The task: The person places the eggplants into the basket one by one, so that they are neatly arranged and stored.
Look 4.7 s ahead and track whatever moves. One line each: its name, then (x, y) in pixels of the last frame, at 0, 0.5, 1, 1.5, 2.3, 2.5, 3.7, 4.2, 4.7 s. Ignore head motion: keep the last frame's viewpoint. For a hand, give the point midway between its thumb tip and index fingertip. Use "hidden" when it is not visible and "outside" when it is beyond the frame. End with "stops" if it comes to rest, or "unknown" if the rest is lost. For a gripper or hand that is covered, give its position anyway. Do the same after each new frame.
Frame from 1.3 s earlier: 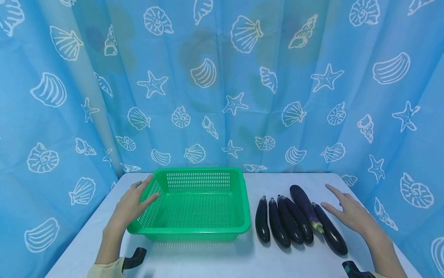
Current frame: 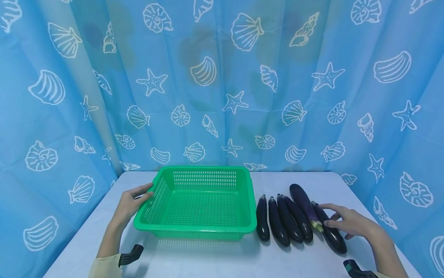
glossy dark eggplant: (330, 229) (330, 229) (330, 229) (330, 229) (332, 229) (333, 230) (335, 218) (330, 215) (326, 209)
right hand: (320, 211) (319, 213) (319, 214) (319, 214) (321, 215) (321, 214) (325, 204) (322, 201) (318, 195)

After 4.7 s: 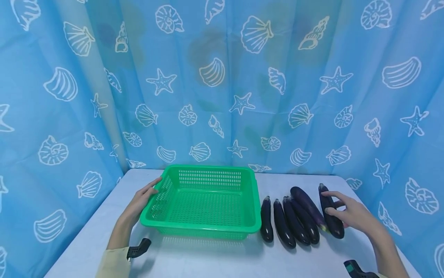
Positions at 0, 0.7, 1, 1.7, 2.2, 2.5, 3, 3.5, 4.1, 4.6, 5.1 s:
glossy dark eggplant: (331, 212) (315, 201) (308, 199) (294, 192) (281, 191) (273, 189) (263, 188) (254, 189) (242, 192) (232, 197) (223, 200)
right hand: (323, 198) (307, 188) (301, 187) (288, 181) (276, 179) (269, 178) (259, 178) (250, 178) (238, 180) (229, 184) (220, 188)

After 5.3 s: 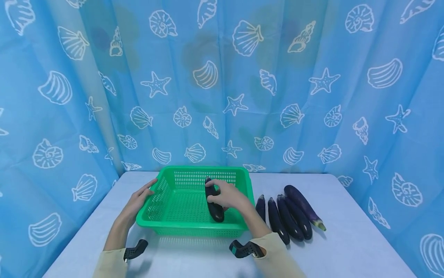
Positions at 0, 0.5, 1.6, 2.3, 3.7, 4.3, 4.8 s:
glossy dark eggplant: (214, 201) (207, 200) (194, 207) (186, 210) (182, 210) (177, 208) (173, 207)
right hand: (211, 189) (203, 189) (192, 195) (185, 200) (183, 201) (185, 201) (182, 205)

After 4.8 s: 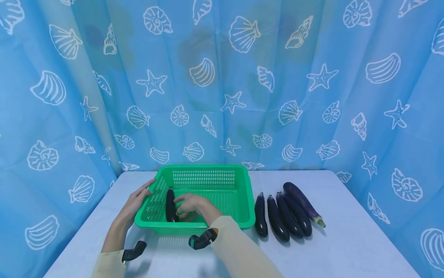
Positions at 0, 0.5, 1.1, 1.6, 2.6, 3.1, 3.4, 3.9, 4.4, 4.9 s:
right hand: (181, 205) (182, 204) (192, 200) (211, 189) (240, 183) (254, 183) (260, 186) (271, 189) (282, 186) (289, 186)

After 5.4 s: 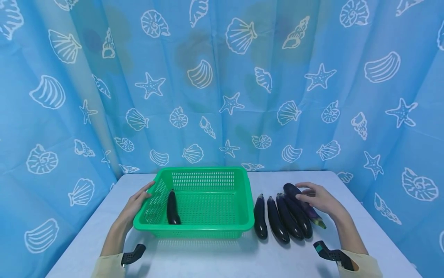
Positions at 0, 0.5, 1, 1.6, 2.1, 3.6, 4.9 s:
right hand: (295, 188) (297, 194) (299, 196) (303, 197) (303, 196) (305, 195) (299, 189)

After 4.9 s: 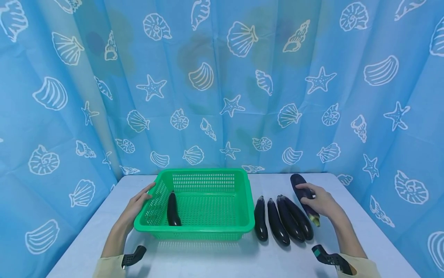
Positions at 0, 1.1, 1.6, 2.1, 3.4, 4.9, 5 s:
purple eggplant with green stem: (305, 198) (291, 198) (283, 200) (274, 200) (257, 191) (234, 192) (233, 193)
right hand: (300, 191) (286, 192) (279, 192) (270, 193) (252, 185) (231, 187) (230, 187)

